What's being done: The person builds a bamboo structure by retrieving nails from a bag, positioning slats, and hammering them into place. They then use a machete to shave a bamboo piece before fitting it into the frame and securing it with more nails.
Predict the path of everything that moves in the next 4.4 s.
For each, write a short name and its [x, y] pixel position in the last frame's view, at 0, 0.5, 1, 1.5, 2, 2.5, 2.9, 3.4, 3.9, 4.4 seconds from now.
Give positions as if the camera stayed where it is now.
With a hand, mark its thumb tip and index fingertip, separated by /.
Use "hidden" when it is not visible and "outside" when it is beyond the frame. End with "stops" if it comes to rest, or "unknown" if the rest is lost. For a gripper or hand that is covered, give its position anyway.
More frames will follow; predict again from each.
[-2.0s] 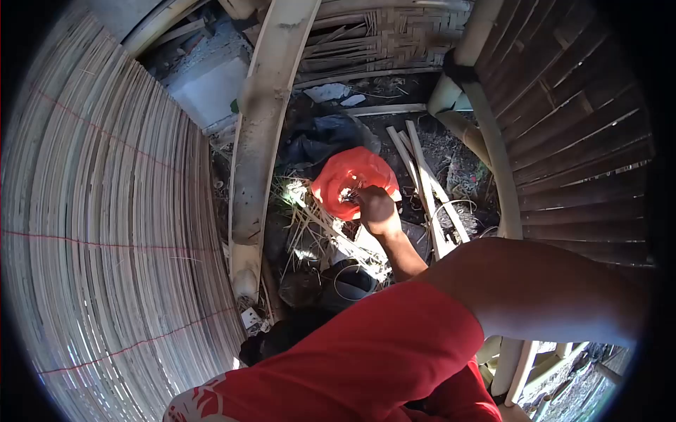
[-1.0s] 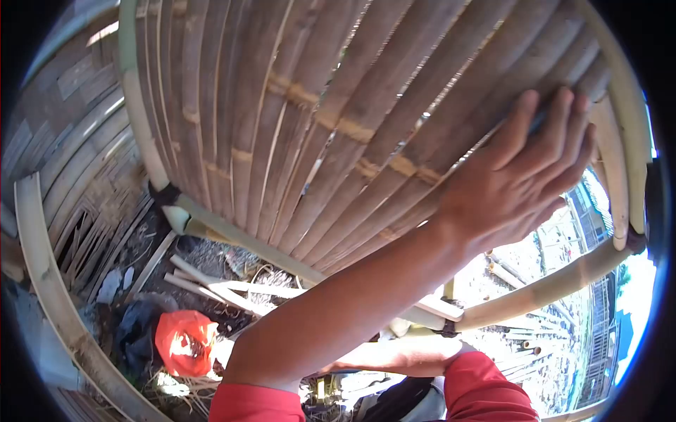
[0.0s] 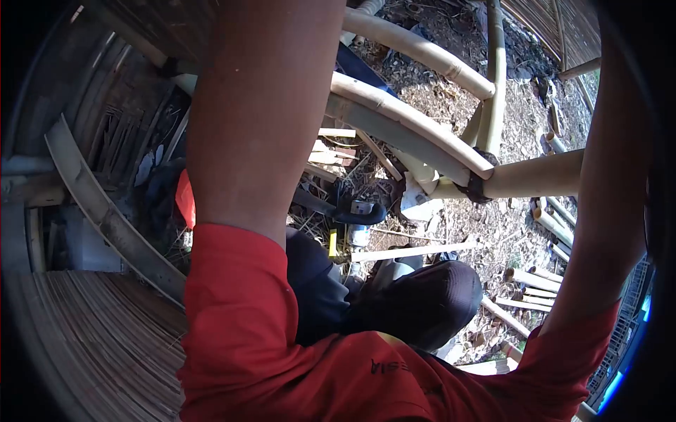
claw hammer with yellow and black handle: [333, 244] [333, 244] [340, 253] [396, 180] [587, 183] hidden hidden hidden hidden hidden

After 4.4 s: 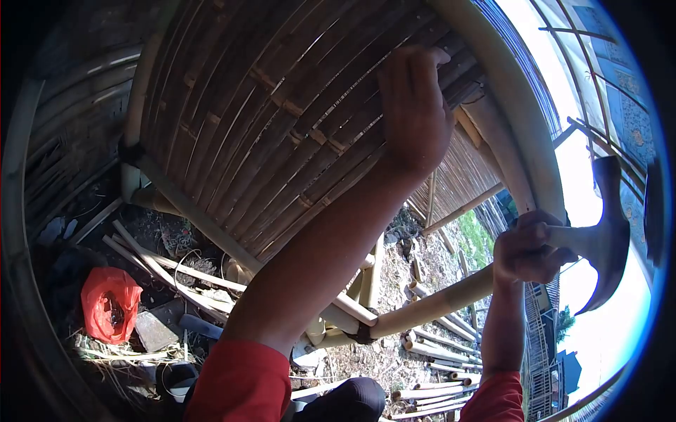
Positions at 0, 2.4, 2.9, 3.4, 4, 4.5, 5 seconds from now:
claw hammer with yellow and black handle: [570, 238] [588, 246] [479, 293] [539, 195] [506, 97] [521, 156] [551, 106]
dark brown bamboo slat: [372, 167] [367, 167] [397, 147] [376, 157] [374, 157] [370, 154] [373, 161]
left hand: [426, 71]/[442, 55] [423, 70]/[435, 55] [392, 156]/[388, 135] [367, 190]/[372, 155] [353, 184]/[366, 151] [354, 182]/[361, 155] [354, 183]/[365, 158]
right hand: [525, 202]/[539, 182] [551, 226]/[560, 204] [515, 302]/[492, 289] [640, 146]/[613, 161] [594, 111]/[575, 85] [623, 214]/[575, 254] unknown

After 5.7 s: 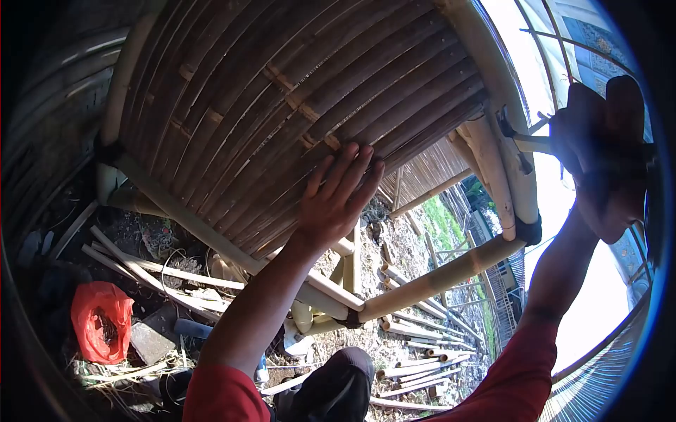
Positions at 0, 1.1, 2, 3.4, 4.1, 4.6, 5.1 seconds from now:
claw hammer with yellow and black handle: [547, 145] [476, 313] [380, 266] [386, 261] [381, 262] [373, 270] [379, 271]
dark brown bamboo slat: [389, 160] [360, 256] [289, 288] [299, 281] [287, 280] [274, 277] [269, 275]
left hand: [360, 186]/[378, 164] [314, 259]/[351, 242] [291, 297]/[284, 283] [307, 288]/[302, 272] [299, 288]/[294, 272] [286, 279]/[282, 253] [172, 212]/[186, 245]
right hand: [604, 191]/[597, 152] [541, 310]/[516, 303] [417, 209]/[393, 211] [420, 228]/[412, 236] [407, 222]/[408, 241] [411, 229]/[412, 249] [419, 240]/[416, 256]

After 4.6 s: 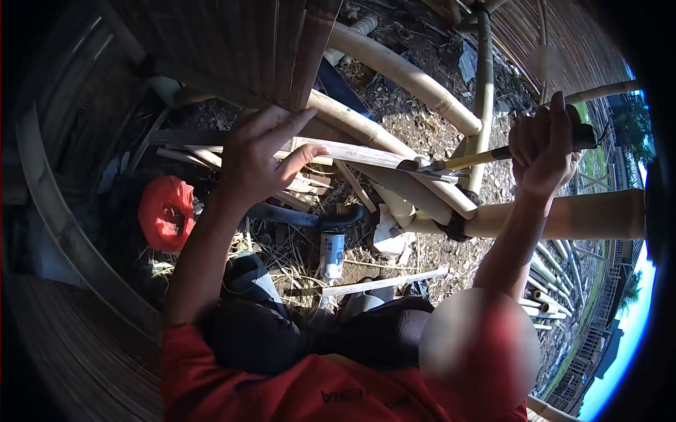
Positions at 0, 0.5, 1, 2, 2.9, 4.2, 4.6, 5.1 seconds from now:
claw hammer with yellow and black handle: [481, 158] [494, 164] [391, 160] [467, 248] [402, 283] hidden hidden hidden
dark brown bamboo slat: [296, 149] [304, 146] [244, 156] [285, 250] [291, 263] outside outside outside
left hand: [319, 151]/[312, 111] [151, 97]/[171, 125] [109, 129]/[141, 161] [154, 222]/[164, 242] [194, 270]/[208, 272] [316, 121]/[314, 134] [331, 120]/[325, 133] [332, 123]/[313, 134]
right hand: [554, 95]/[555, 139] [569, 127]/[559, 157] [458, 119]/[448, 129] [522, 259]/[510, 267] [387, 286]/[383, 293] unknown

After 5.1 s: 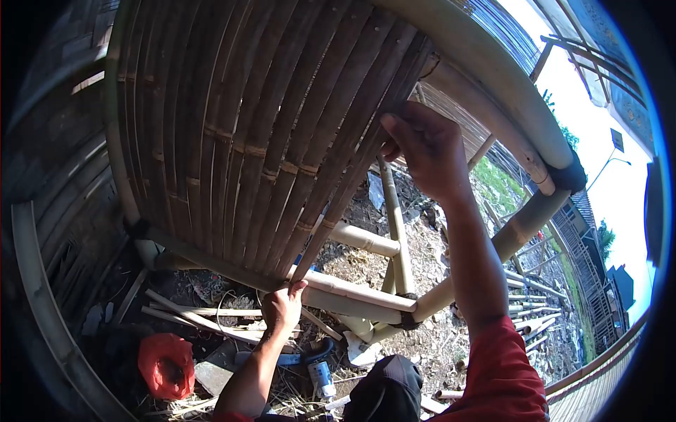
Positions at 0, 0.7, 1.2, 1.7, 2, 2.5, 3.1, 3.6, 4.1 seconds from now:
dark brown bamboo slat: [364, 158] [347, 187] [306, 252] [309, 249] [309, 250] [309, 249] [309, 251] [307, 252] [364, 154]
left hand: [304, 282]/[291, 292] [296, 278]/[290, 287] [191, 342]/[189, 344] [172, 376]/[168, 374] [169, 373]/[159, 373] [181, 382]/[173, 378] [182, 384]/[176, 381] [184, 381]/[180, 379] [137, 305]/[129, 296]
right hand: [385, 119]/[380, 118] [384, 119]/[385, 102] [338, 162]/[379, 105] [344, 149]/[391, 96] [348, 147]/[390, 96] [351, 147]/[393, 93] [351, 147]/[385, 94] [350, 146]/[384, 94] [358, 151]/[388, 102]

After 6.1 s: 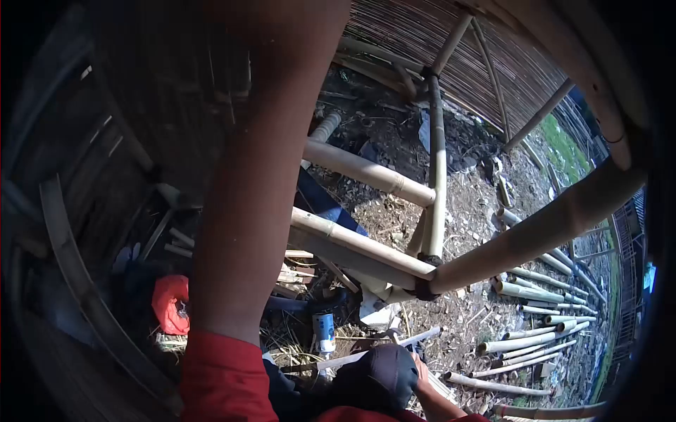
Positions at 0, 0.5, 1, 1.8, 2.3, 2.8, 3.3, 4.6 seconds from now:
claw hammer with yellow and black handle: hidden hidden [457, 333] hidden hidden hidden outside hidden
dark brown bamboo slat: hidden hidden hidden [264, 91] [256, 105] [253, 113] [252, 121] [255, 121]

